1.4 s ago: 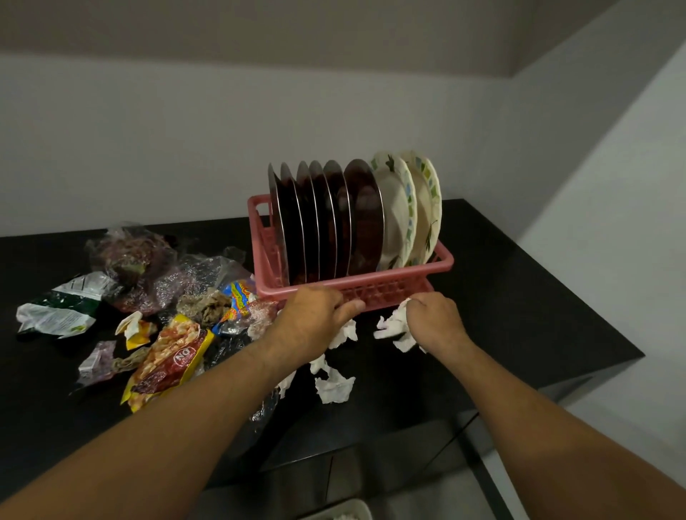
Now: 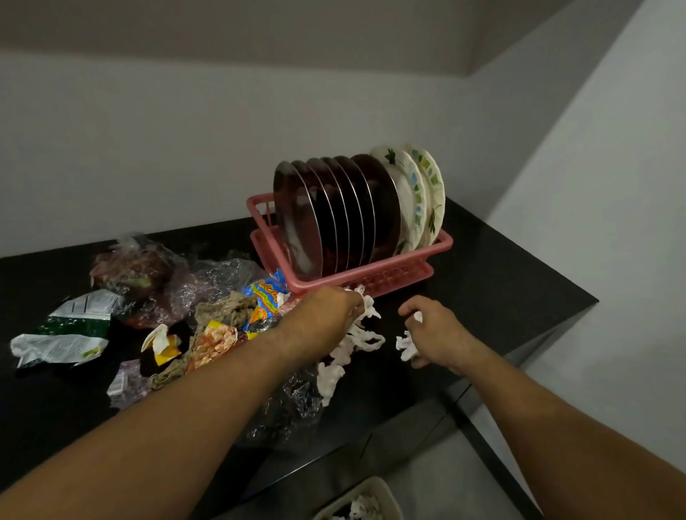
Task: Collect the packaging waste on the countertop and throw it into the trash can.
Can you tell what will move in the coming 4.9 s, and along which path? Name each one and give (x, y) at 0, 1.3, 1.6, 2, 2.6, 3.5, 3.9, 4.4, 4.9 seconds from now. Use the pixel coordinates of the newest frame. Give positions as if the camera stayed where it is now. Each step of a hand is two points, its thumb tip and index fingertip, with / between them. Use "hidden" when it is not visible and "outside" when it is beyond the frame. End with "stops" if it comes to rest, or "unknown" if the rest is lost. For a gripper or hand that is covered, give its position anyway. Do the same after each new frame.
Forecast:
crumpled white tissue: (408, 341) (530, 359) (589, 372) (595, 426) (489, 491) outside outside outside outside
crumpled white tissue: (362, 302) (390, 268) (396, 283) (429, 347) (409, 464) (348, 519) hidden hidden hidden
left hand: (363, 304)/(355, 311) (389, 272)/(384, 274) (385, 301)/(389, 284) (414, 355)/(418, 357) (409, 483)/(404, 468) outside/(345, 513) outside/(347, 514) outside (440, 483)/(419, 480)
right hand: (410, 319)/(397, 311) (463, 331)/(451, 320) (470, 354)/(470, 327) (472, 374)/(473, 373) (458, 494)/(452, 479) outside/(363, 511) (380, 514)/(371, 503) (381, 509)/(375, 495) (430, 453)/(427, 450)

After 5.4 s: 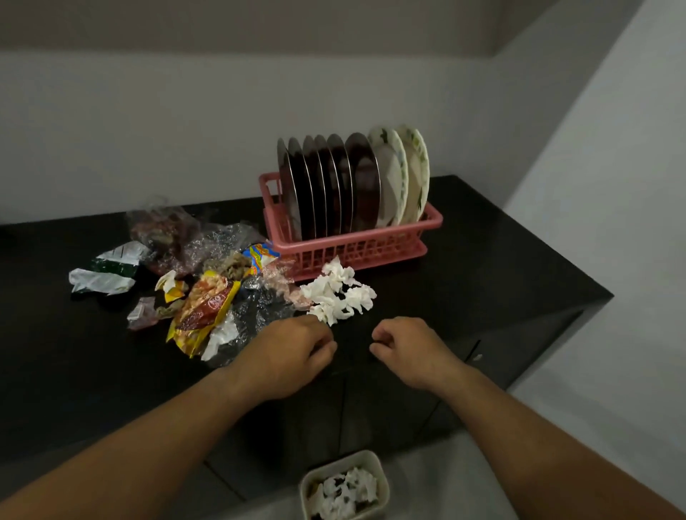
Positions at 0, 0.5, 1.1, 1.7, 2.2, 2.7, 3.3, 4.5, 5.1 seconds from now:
crumpled white tissue: (360, 298) (360, 297) (405, 272) (415, 279) (357, 298) (357, 277) (390, 273) (423, 238) (407, 260)
crumpled white tissue: (338, 273) (338, 273) (353, 276) (374, 271) hidden hidden (338, 282) hidden (330, 276)
long twisted white tissue: (331, 308) (331, 308) (331, 308) (331, 308) (330, 304) (337, 288) (358, 304) (385, 269) (399, 282)
left hand: (338, 342)/(331, 346) (315, 282)/(316, 282) (346, 271)/(339, 262) (366, 261)/(376, 253) (349, 253)/(336, 253) (316, 263)/(312, 266) (345, 317)/(339, 287) (355, 286)/(342, 293) (338, 269)/(324, 278)
right hand: (369, 343)/(369, 339) (358, 301)/(358, 294) (397, 272)/(393, 275) (411, 275)/(401, 268) (331, 304)/(340, 294) (354, 283)/(356, 284) (381, 284)/(386, 274) (416, 246)/(406, 242) (394, 273)/(396, 262)

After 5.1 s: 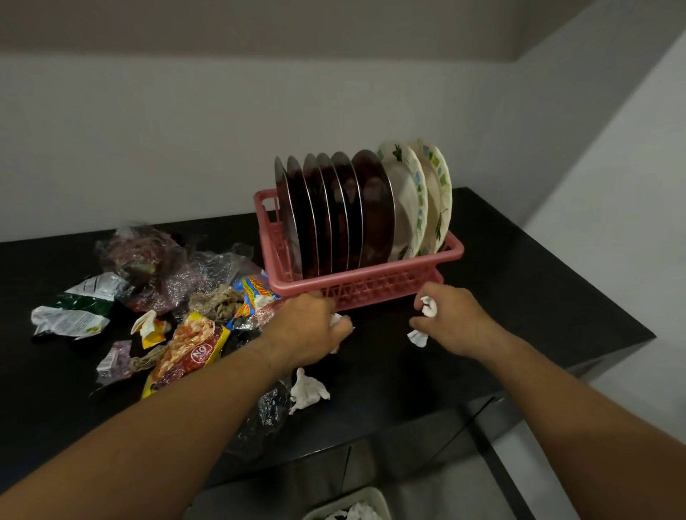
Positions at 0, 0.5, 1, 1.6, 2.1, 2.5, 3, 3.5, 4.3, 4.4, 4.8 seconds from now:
crumpled white tissue: (428, 308) (424, 316) (455, 347) (405, 502) outside outside outside outside outside outside hidden
crumpled white tissue: (336, 321) (349, 324) (348, 356) (347, 410) (332, 501) outside outside hidden hidden hidden hidden
long twisted white tissue: (418, 336) (421, 351) (423, 367) (396, 457) (376, 503) outside outside outside hidden hidden hidden
left hand: (345, 316)/(329, 325) (358, 333)/(336, 324) (345, 312)/(351, 298) (348, 415)/(349, 414) outside outside outside/(348, 518) outside/(349, 519) (324, 480)/(321, 493) (310, 487)/(310, 504) (261, 412)/(270, 376)
right hand: (411, 320)/(414, 309) (394, 329)/(402, 325) (403, 341)/(410, 341) (388, 430)/(389, 426) outside outside outside/(358, 510) (370, 514)/(370, 494) (405, 498)/(406, 504) (388, 505)/(386, 503) (300, 407)/(304, 378)

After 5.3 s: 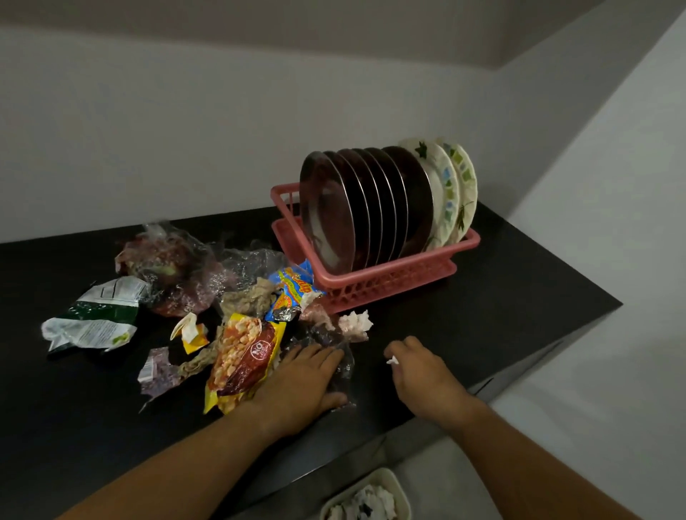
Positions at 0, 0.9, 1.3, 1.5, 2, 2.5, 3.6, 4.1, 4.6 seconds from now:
crumpled white tissue: (392, 361) (386, 336) (352, 327) (365, 338) (356, 333) (346, 328) (524, 461) (453, 514) (371, 509)
pink-stained white tissue: (355, 325) (361, 326) (324, 330) (324, 330) (320, 335) (346, 328) (524, 461) (453, 514) (370, 508)
clear plastic bag: (330, 354) hidden hidden hidden hidden hidden (470, 484) (399, 509) outside
pink translucent plastic scrap: (316, 317) (334, 329) (335, 378) (326, 375) hidden hidden (462, 477) (397, 508) outside
left hand: (348, 393)/(342, 343) (332, 334)/(333, 315) (335, 376)/(336, 369) (358, 377)/(320, 387) (311, 332)/(314, 329) (319, 306)/(318, 310) (468, 507)/(467, 449) (397, 515)/(400, 484) outside/(352, 515)
right hand: (393, 361)/(382, 351) (361, 338)/(374, 323) (343, 331)/(354, 319) (359, 343)/(364, 338) (305, 352)/(311, 326) (343, 339)/(348, 333) (495, 461)/(503, 464) outside/(445, 519) outside/(369, 496)

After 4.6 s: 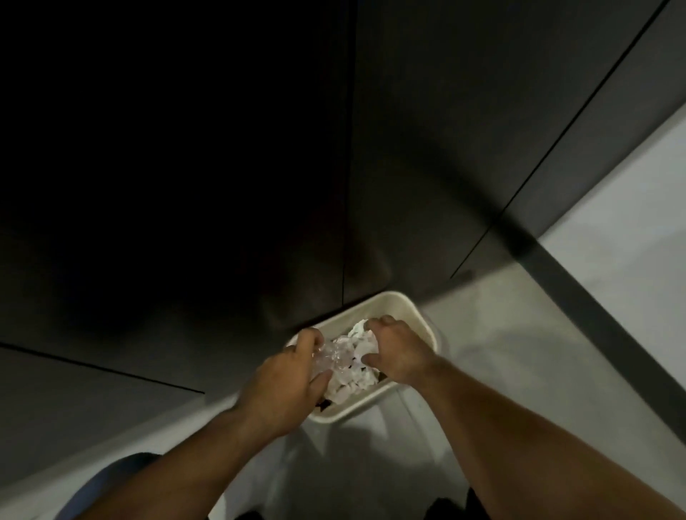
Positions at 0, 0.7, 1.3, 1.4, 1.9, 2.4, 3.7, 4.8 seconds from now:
crumpled white tissue: (367, 341) (401, 342) (401, 342) (401, 342) hidden hidden hidden hidden
pink-stained white tissue: (367, 341) (398, 346) hidden hidden hidden hidden hidden hidden
clear plastic bag: (336, 356) (375, 363) hidden hidden hidden hidden hidden hidden
pink translucent plastic scrap: (336, 356) (380, 363) (373, 342) stops
left hand: (333, 369)/(323, 340) (377, 363)/(373, 354) (370, 312)/(367, 303) (392, 243)/(376, 257) unknown
right hand: (363, 358)/(364, 327) (408, 347)/(400, 317) (416, 262)/(403, 231) (449, 193)/(431, 161) unknown

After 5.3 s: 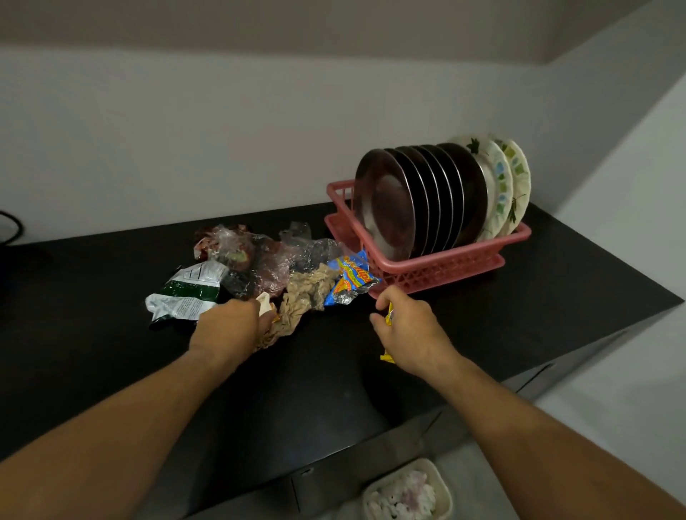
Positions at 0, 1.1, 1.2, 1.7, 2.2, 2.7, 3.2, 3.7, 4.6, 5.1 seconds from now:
yellow and red snack wrapper: (388, 335) (382, 306) (388, 296) (410, 287) (465, 297) (500, 357) (523, 453) (461, 482) (409, 507) (406, 508)
crumpled brown paper: (300, 295) (312, 287) (312, 282) (326, 301) (310, 284) (310, 284) (310, 284) hidden hidden hidden
left hand: (276, 307)/(255, 318) (296, 270)/(298, 282) (314, 287)/(297, 278) (338, 279)/(338, 281) (373, 320)/(379, 318) (455, 370)/(438, 372) (485, 435)/(454, 460) (430, 485)/(420, 513) (406, 499)/(403, 485) (410, 507)/(406, 497)
right hand: (370, 313)/(375, 310) (373, 309)/(362, 293) (365, 313)/(367, 292) (398, 294)/(392, 296) (430, 281)/(448, 315) (477, 342)/(476, 370) (508, 433)/(521, 468) (478, 492)/(482, 511) outside/(408, 483) (440, 495)/(435, 474)

